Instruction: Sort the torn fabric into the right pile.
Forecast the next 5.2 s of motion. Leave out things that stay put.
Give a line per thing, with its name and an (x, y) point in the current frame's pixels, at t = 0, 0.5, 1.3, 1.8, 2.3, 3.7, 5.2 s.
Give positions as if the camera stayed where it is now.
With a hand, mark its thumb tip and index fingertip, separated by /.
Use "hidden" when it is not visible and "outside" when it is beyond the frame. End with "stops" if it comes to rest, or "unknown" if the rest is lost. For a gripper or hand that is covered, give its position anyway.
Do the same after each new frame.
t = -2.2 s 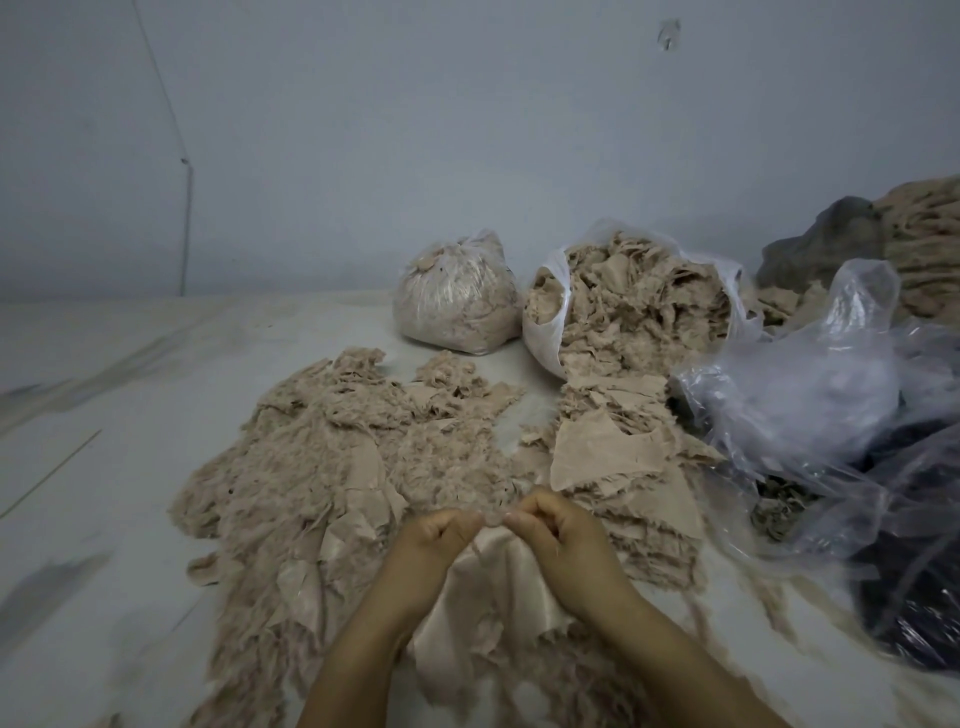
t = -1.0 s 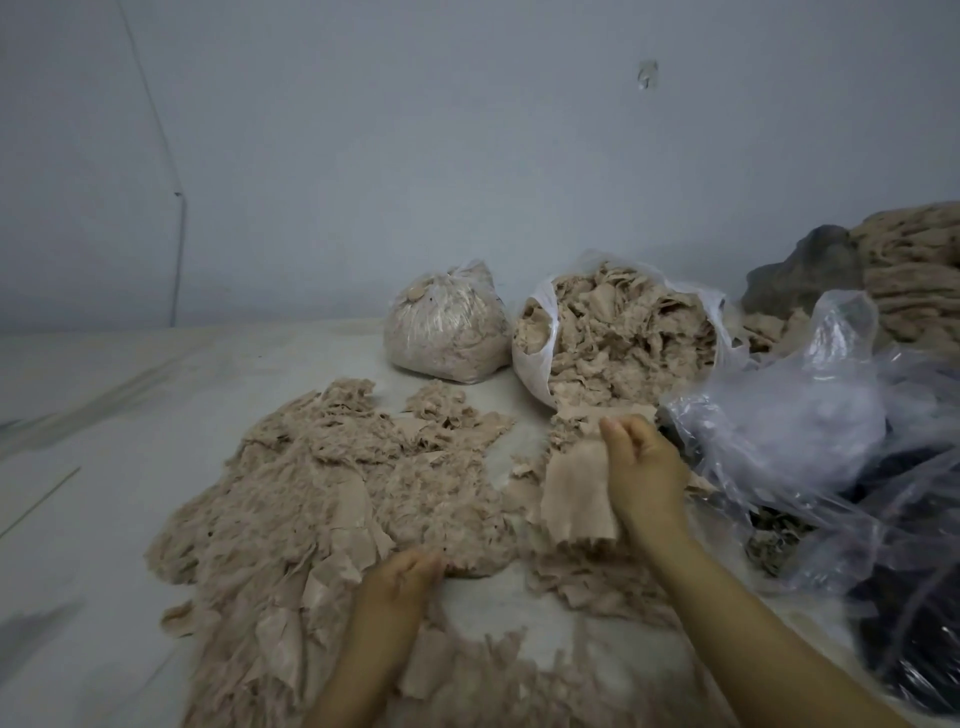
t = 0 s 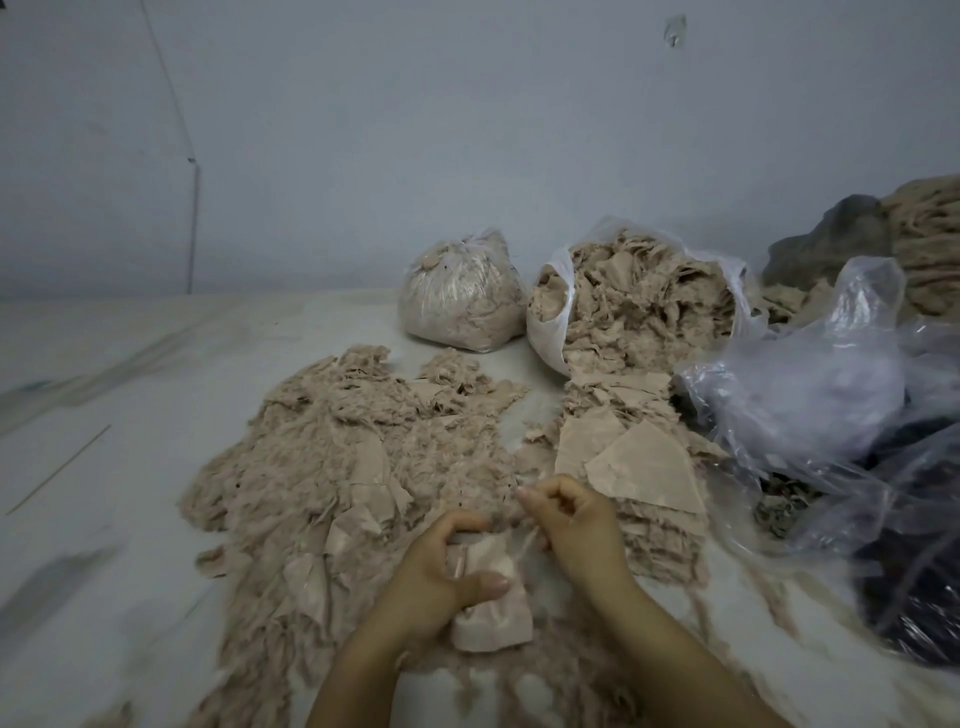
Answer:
small beige fabric piece: (490, 597) (493, 557) (626, 429) (631, 442) stops
frayed beige fabric piece: hidden hidden hidden (489, 611) (503, 638) (492, 542) (541, 580)
left hand: (518, 586)/(492, 527) (486, 508)/(481, 524) (452, 489)/(452, 516) (454, 576)/(469, 547) (479, 567)/(488, 594) (452, 531)/(464, 525) (482, 533)/(498, 572)
right hand: (515, 487)/(524, 509) (501, 529)/(502, 546) (646, 395)/(659, 394) (512, 586)/(530, 606) (547, 619)/(567, 605) (525, 638)/(548, 647) (540, 503)/(543, 532)

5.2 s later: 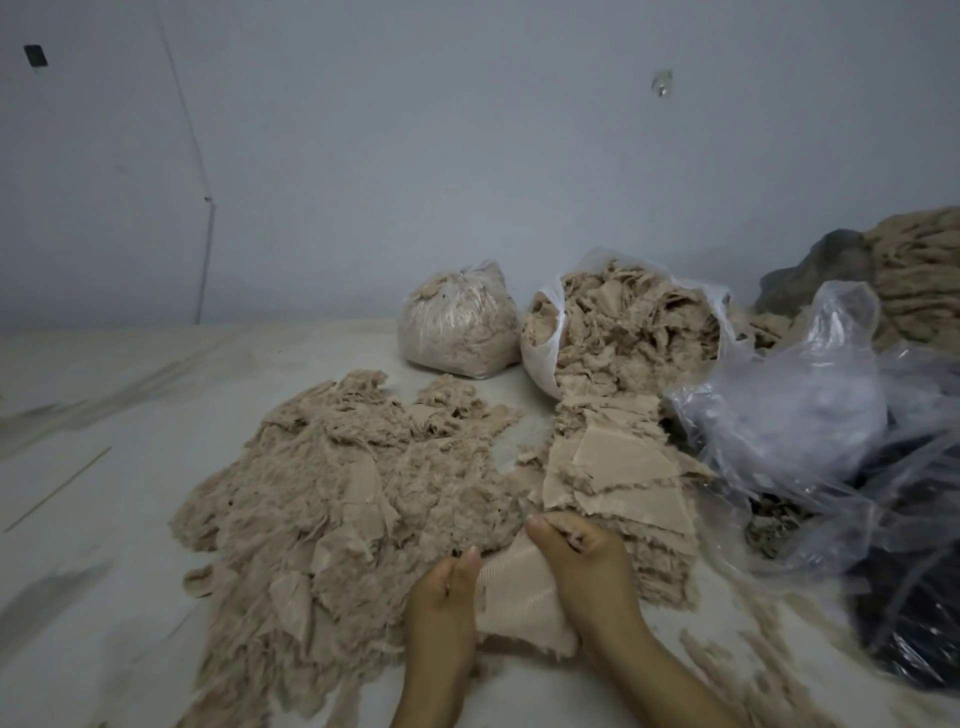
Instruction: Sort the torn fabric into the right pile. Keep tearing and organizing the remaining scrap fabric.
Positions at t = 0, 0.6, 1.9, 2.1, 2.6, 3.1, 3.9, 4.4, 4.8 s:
frayed beige fabric piece: (525, 594) (553, 516) (599, 464) (599, 464) (599, 464) (599, 464) hidden hidden hidden
frayed beige fabric piece: hidden hidden (481, 618) (475, 620) (499, 656) (449, 607) (581, 449) (592, 462) (592, 462)
tangled clump of beige scraps: hidden hidden (466, 515) (466, 515) (466, 515) (466, 515) (466, 515) (464, 564) (443, 555)
left hand: (469, 550)/(484, 589) (500, 509)/(515, 529) (452, 572)/(462, 576) (448, 564)/(459, 568) (467, 578)/(476, 601) (409, 532)/(424, 550) (447, 592)/(446, 599) (483, 583)/(434, 547) (406, 520)/(414, 485)
right hand: (526, 517)/(529, 546) (522, 442)/(538, 472) (490, 581)/(500, 599) (473, 585)/(470, 615) (485, 608)/(508, 570) (553, 565)/(558, 582) (584, 420)/(600, 403) (480, 590)/(494, 596) (459, 532)/(445, 535)

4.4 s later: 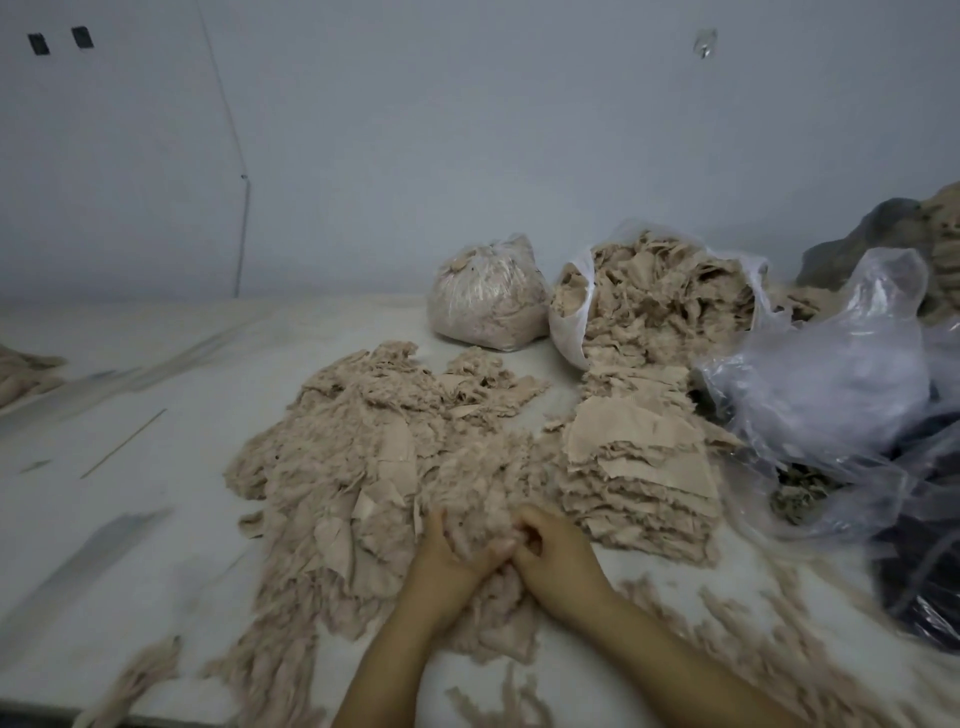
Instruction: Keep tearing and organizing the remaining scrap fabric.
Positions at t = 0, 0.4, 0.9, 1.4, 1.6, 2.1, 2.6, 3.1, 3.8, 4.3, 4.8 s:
pointed beige fabric piece: hidden hidden (524, 520) (537, 601) (535, 589) (546, 567) (569, 586) (558, 535) (581, 424) (620, 425) (620, 425)
tangled clump of beige scraps: (492, 518) (472, 508) (467, 514) (476, 512) (471, 512) (471, 512) hidden hidden hidden hidden hidden
left hand: (509, 534)/(464, 502) (438, 475)/(445, 443) (465, 598)/(499, 615) (519, 529)/(529, 535) (509, 543)/(515, 516) (536, 532)/(546, 505) (515, 506)/(506, 473) (517, 482)/(531, 510) (501, 444)/(516, 473) (474, 543)/(459, 532) (471, 551)/(469, 519)
right hand: (506, 542)/(520, 547) (488, 487)/(474, 491) (498, 524)/(532, 486) (532, 551)/(569, 567) (554, 561)/(580, 576) (565, 514)/(563, 532) (568, 513)/(568, 546) (575, 506)/(567, 508) (610, 365)/(605, 388) (584, 555)/(578, 556) (496, 507)/(512, 520)

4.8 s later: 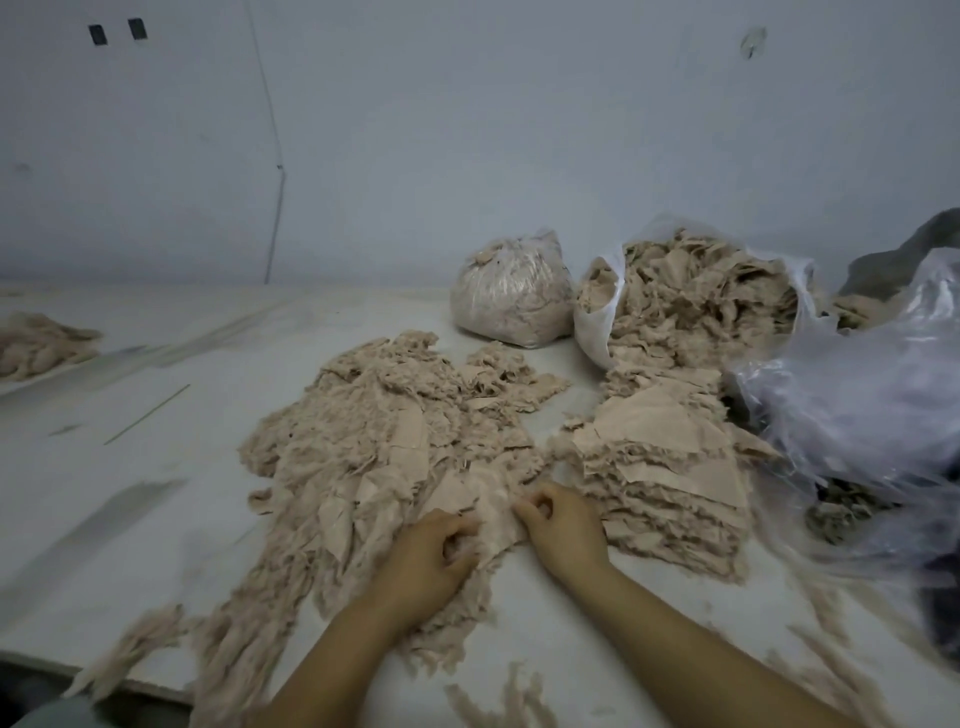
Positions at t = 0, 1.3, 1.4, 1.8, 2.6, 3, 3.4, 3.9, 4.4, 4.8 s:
wide beige fabric piece: (483, 503) (527, 526) (536, 543) (620, 434) (630, 444) stops
thin beige fabric piece: hidden hidden hidden hidden (484, 530) (511, 508) (495, 526) (518, 535) (536, 553) (553, 522)
left hand: (480, 544)/(480, 511) (495, 466)/(524, 471) (528, 486)/(538, 508) (485, 486)/(475, 493) (456, 488)/(453, 510) (496, 491)/(481, 472) (465, 491)/(480, 480) (510, 560)/(470, 492) (499, 574)/(467, 497) (480, 516)/(477, 543)
right hand: (509, 500)/(525, 516) (524, 483)/(501, 505) (526, 485)/(513, 493) (633, 367)/(643, 371) (499, 510)/(517, 534) (535, 491)/(529, 506) (504, 514)/(519, 484) (518, 524)/(535, 489) (536, 505)/(547, 522) (584, 471)/(586, 473)

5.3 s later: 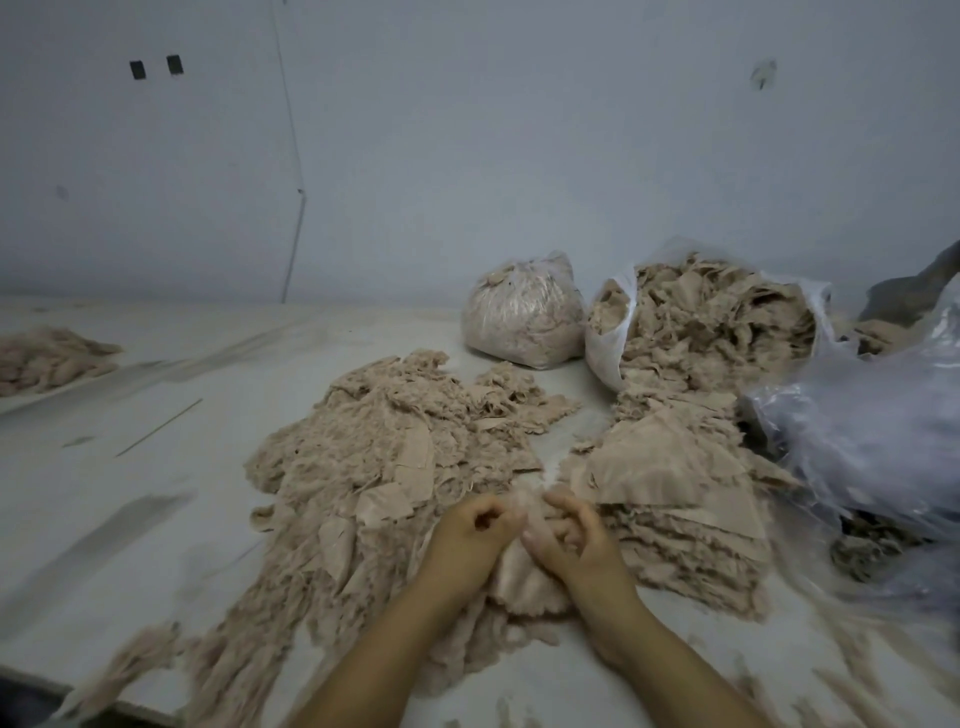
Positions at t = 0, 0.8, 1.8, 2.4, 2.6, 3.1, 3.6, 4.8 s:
thin beige fabric piece: (525, 563) (477, 503) (636, 460) stops
squarish beige fabric piece: hidden hidden (493, 590) (504, 573) (530, 569) (535, 573) (537, 557) (535, 526)
left hand: (515, 503)/(517, 529) (477, 443)/(478, 470) (491, 536)/(468, 552) (501, 517)/(511, 555) (485, 506)/(506, 528) (501, 485)/(516, 515) (547, 499)/(536, 491) (512, 464)/(516, 500)
right hand: (521, 526)/(534, 502) (517, 513)/(493, 526) (485, 617)/(501, 576) (477, 588)/(493, 561) (520, 549)/(523, 555) (530, 523)/(521, 536) (525, 502)/(519, 525) (544, 458)/(538, 485)

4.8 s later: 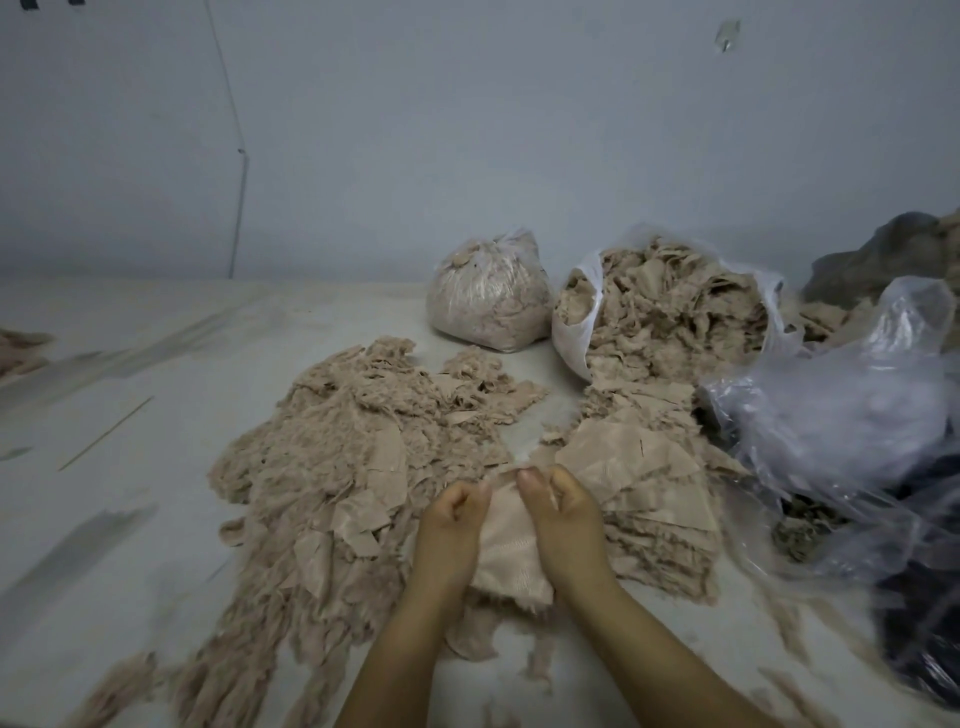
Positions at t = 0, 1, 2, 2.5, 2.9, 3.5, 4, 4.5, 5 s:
squarish beige fabric piece: (511, 543) (620, 463) (620, 463) (620, 463) (620, 463) (620, 463) (620, 463) hidden hidden
ragged beige fabric piece: hidden (460, 534) (443, 551) (478, 560) (487, 568) (488, 545) (500, 515) (590, 451) (560, 464)
left hand: (487, 477)/(491, 510) (456, 490)/(447, 527) (429, 468)/(440, 480) (468, 488)/(476, 500) (452, 487)/(458, 517) (412, 493)/(430, 522) (476, 502)/(491, 504) (526, 570)/(499, 547) (458, 499)/(461, 529)
right hand: (517, 471)/(513, 496) (446, 557)/(459, 533) (471, 541)/(475, 526) (483, 516)/(484, 544) (493, 507)/(489, 534) (528, 486)/(509, 494) (514, 468)/(526, 477) (608, 434)/(609, 418) (481, 560)/(480, 540)

